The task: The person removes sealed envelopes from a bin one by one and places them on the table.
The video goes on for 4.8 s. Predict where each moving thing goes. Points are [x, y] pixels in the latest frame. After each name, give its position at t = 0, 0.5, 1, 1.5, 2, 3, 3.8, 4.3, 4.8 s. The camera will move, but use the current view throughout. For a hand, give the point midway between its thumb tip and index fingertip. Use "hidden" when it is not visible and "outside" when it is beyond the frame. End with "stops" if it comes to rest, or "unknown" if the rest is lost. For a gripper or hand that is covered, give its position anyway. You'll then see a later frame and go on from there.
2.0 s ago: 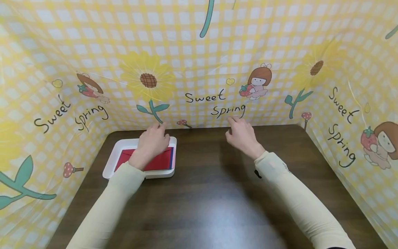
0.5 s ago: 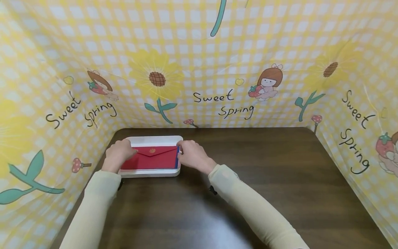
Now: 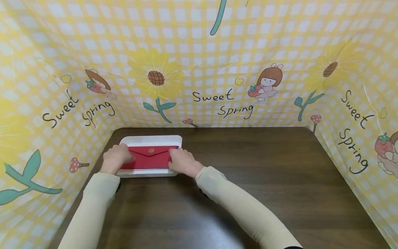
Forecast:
red envelope: [150, 158] [149, 157] [150, 157] [150, 157] [150, 157] [152, 154] [155, 151] [159, 150] [161, 150]
left hand: [123, 156] [122, 158] [123, 159] [124, 161] [125, 161] [125, 158] [126, 156] [130, 154] [133, 155]
right hand: [164, 160] [163, 160] [162, 162] [160, 163] [161, 162] [162, 155] [173, 146] [178, 147] [180, 153]

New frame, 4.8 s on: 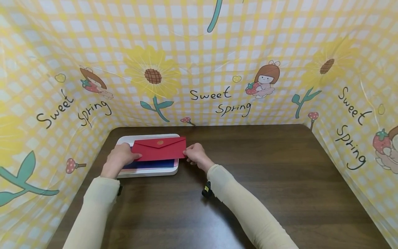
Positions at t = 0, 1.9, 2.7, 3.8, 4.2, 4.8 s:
red envelope: [159, 149] [169, 152] [173, 153] [185, 152] [189, 150] [197, 145]
left hand: [130, 155] [102, 166] [103, 163] stops
right hand: [178, 152] [187, 153] [192, 154] [203, 153] [207, 152] [214, 148]

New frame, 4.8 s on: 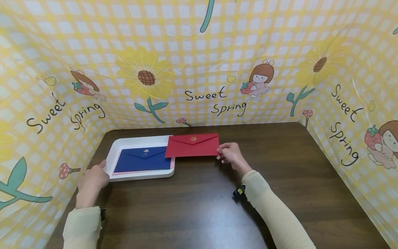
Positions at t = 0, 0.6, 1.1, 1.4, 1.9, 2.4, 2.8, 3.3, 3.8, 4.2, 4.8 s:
red envelope: [193, 146] [200, 142] [205, 140] stops
right hand: [210, 149] [217, 146] [221, 144] [219, 143] [217, 142] [217, 142] [218, 142] [219, 142] stops

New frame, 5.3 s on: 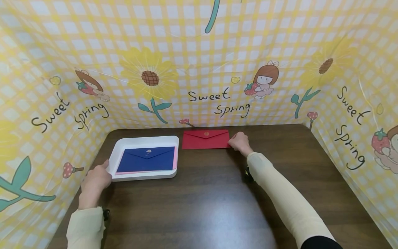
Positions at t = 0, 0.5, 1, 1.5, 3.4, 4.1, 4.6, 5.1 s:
left hand: [102, 166] [101, 166] [102, 165] [102, 165] [102, 161] [109, 157] [113, 159] [116, 163]
right hand: [224, 144] [225, 144] [223, 142] [217, 146] [208, 141] [187, 142] [173, 148] [163, 156]

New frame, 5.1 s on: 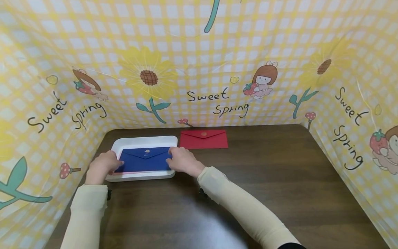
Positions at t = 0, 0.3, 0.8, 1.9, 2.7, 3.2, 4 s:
right hand: [162, 156] [158, 164] [159, 166] [158, 164] [158, 157] [162, 153] [166, 151]

